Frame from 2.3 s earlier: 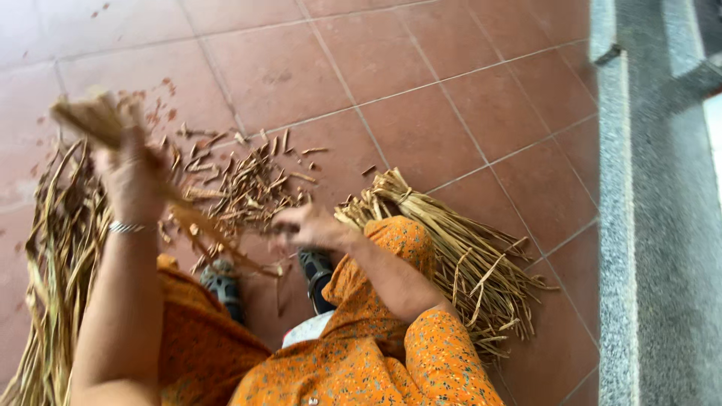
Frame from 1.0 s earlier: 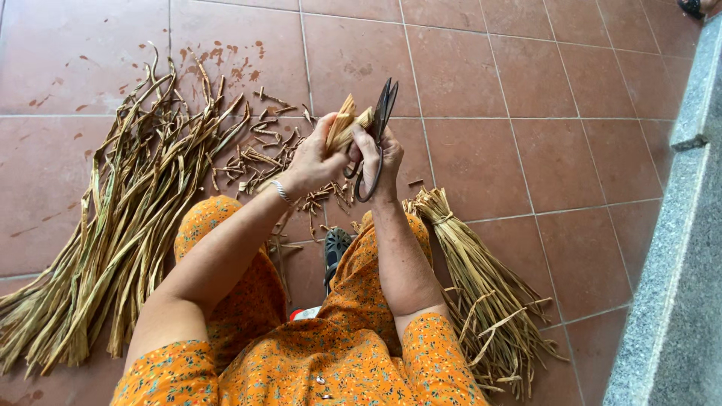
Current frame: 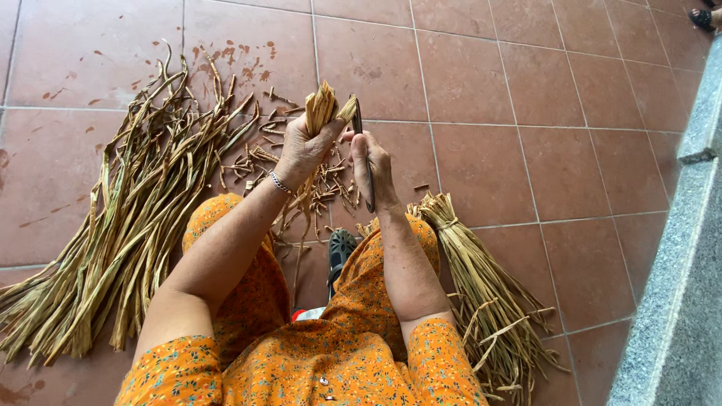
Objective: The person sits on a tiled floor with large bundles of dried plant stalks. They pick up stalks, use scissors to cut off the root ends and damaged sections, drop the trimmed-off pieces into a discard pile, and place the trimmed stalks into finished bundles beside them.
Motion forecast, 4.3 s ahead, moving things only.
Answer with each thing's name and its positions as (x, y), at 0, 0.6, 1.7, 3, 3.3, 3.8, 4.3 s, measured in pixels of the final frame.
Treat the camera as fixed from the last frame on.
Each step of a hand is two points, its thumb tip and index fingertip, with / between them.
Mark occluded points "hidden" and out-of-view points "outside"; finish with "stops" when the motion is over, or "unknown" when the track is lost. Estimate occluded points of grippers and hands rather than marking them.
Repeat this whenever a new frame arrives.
black metal scissors: (362, 147) (376, 134) (382, 129) (369, 143) (370, 142) (371, 142) (365, 143)
thick bunch of dried stalks: (314, 141) (322, 138) (339, 143) (342, 155) (346, 158) (348, 153) (341, 157)
left hand: (339, 121)/(336, 131) (342, 127)/(340, 135) (351, 128)/(356, 119) (351, 154)/(346, 112) (359, 173)/(363, 132) (356, 163)/(353, 153) (348, 161)/(349, 153)
right hand: (360, 137)/(346, 139) (368, 131)/(357, 136) (365, 126)/(363, 129) (342, 146)/(353, 138) (349, 138)/(353, 134) (353, 134)/(357, 133) (342, 138)/(347, 132)

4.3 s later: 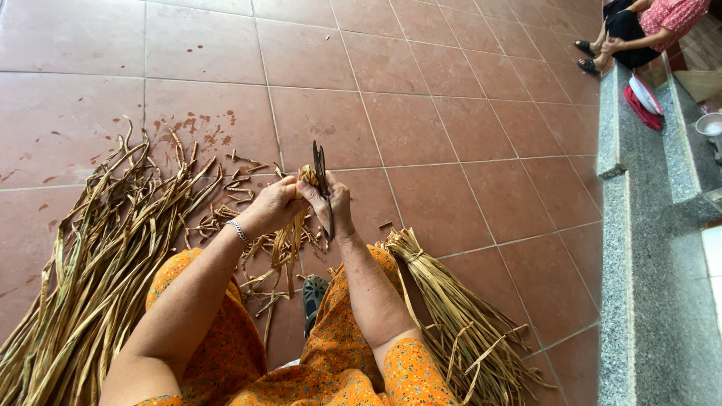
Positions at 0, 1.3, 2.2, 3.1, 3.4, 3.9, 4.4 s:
black metal scissors: (323, 185) (300, 199) (355, 165) (393, 329) (396, 341) (390, 340) (405, 326)
thick bunch of dried stalks: (302, 201) (265, 187) (298, 148) (391, 312) (390, 312) hidden hidden
left hand: (309, 203)/(309, 196) (232, 142)/(241, 151) (223, 132)/(232, 140) (274, 205)/(277, 200) (277, 206)/(279, 203) (192, 185)/(196, 192) outside
right hand: (301, 183)/(306, 177) (277, 206)/(280, 199) (348, 161)/(346, 150) (393, 321)/(398, 323) (387, 334)/(398, 329) (379, 336)/(388, 339) (397, 309)/(396, 318)

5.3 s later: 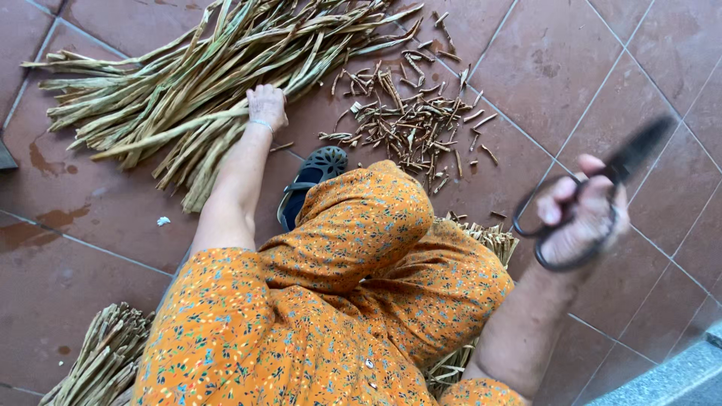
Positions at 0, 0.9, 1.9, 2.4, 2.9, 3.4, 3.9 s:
black metal scissors: (604, 180) (547, 170) (549, 210) (548, 208) (561, 178) (537, 204) (450, 217)
thin bunch of dried stalks: (243, 111) (298, 88) outside (513, 80) (513, 176) (506, 192) (497, 149)
left hand: (294, 116)/(287, 90) (301, 111)/(286, 90) outside/(266, 1) (501, 110)/(513, 96) (511, 186)/(551, 162) (545, 133)/(522, 166) (548, 105)/(546, 109)
right hand: (606, 185)/(587, 169) (549, 160)/(537, 154) (554, 200)/(545, 187) (564, 197)/(546, 172) (547, 167)/(547, 163) (512, 202)/(517, 195) (446, 210)/(456, 204)

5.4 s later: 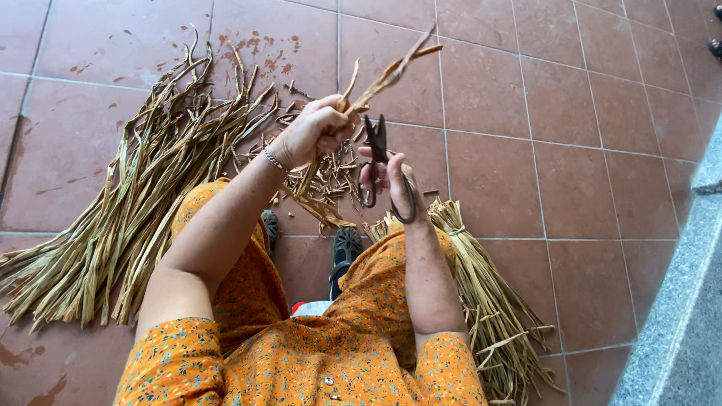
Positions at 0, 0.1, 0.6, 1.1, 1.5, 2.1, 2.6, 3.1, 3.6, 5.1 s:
black metal scissors: (380, 158) (375, 159) (391, 159) (375, 158) (396, 156) (397, 150) (403, 148) (410, 149) (408, 155) (409, 142)
thin bunch of dried stalks: (322, 141) (324, 143) (326, 146) (322, 139) (320, 139) (316, 142) (314, 140) (315, 144) (312, 161) (367, 149)
left hand: (342, 118)/(351, 121) (346, 124)/(349, 128) (359, 129)/(357, 122) (350, 107)/(344, 120) (354, 114)/(349, 124) (353, 129)/(355, 134) (349, 132)/(355, 129) (350, 130)/(365, 128) (342, 157)/(353, 160) (354, 166)/(368, 124)
right hand: (401, 156)/(363, 150) (396, 154)/(358, 151) (411, 150)/(373, 147) (393, 151)/(360, 148) (410, 149)/(377, 151) (402, 150)/(383, 140) (409, 148)/(391, 134) (416, 148)/(393, 142) (413, 157)/(392, 147) (395, 129)/(386, 148)

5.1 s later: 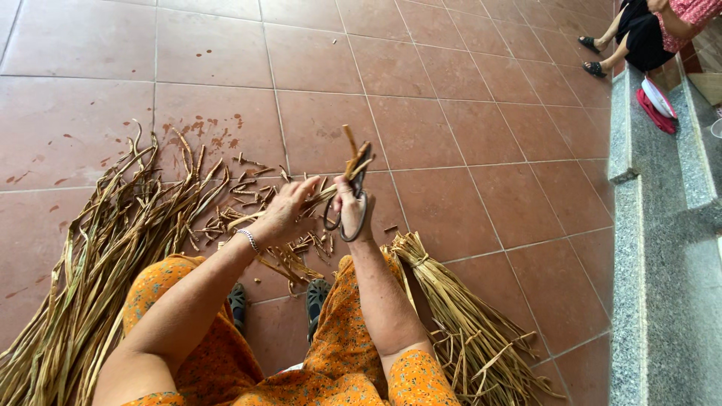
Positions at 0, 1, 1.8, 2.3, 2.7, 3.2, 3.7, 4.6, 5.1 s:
black metal scissors: (355, 186) (301, 285) (316, 322) (341, 225) (365, 178) (358, 182) (357, 181) (356, 175) (332, 184)
thin bunch of dried stalks: (319, 200) (243, 202) (254, 193) (265, 194) (302, 215) (306, 223) (307, 217) (304, 209) (286, 193)
left hand: (311, 217)/(315, 178) (211, 137)/(219, 141) (222, 123)/(228, 119) (280, 161)/(283, 169) (314, 205)/(321, 209) (320, 208)/(328, 209) (319, 200)/(331, 210) (326, 200)/(330, 194) (308, 178)/(308, 170)
right hand: (341, 177)/(336, 196) (293, 297)/(292, 292) (320, 323)/(319, 317) (343, 208)/(337, 211) (341, 178)/(349, 171) (336, 182)/(341, 177) (335, 186)/(336, 179) (332, 178)/(337, 173) (332, 179)/(316, 180)

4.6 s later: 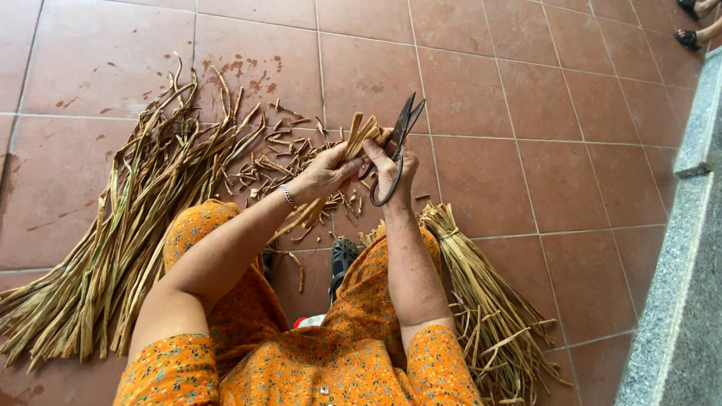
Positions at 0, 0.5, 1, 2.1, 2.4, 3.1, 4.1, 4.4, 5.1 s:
black metal scissors: (398, 140) (371, 146) (367, 146) (360, 151) (358, 151) (360, 147) stops
thin bunch of dried stalks: (338, 169) (321, 150) (324, 154) (320, 147) (319, 145) (321, 146) (319, 151) (324, 155) (328, 154)
left hand: (362, 162)/(367, 156) (346, 136)/(347, 128) (346, 138)/(342, 138) (333, 127)/(334, 133) (331, 126)/(324, 134) (337, 130)/(336, 136) (332, 122)/(335, 125) (335, 132)/(338, 137) (338, 135)/(342, 145)
right hand: (371, 140)/(377, 135) (372, 141)/(354, 139) (375, 142)/(353, 156) (361, 142)/(347, 151) (358, 143)/(346, 151) (364, 144)/(346, 156) stops

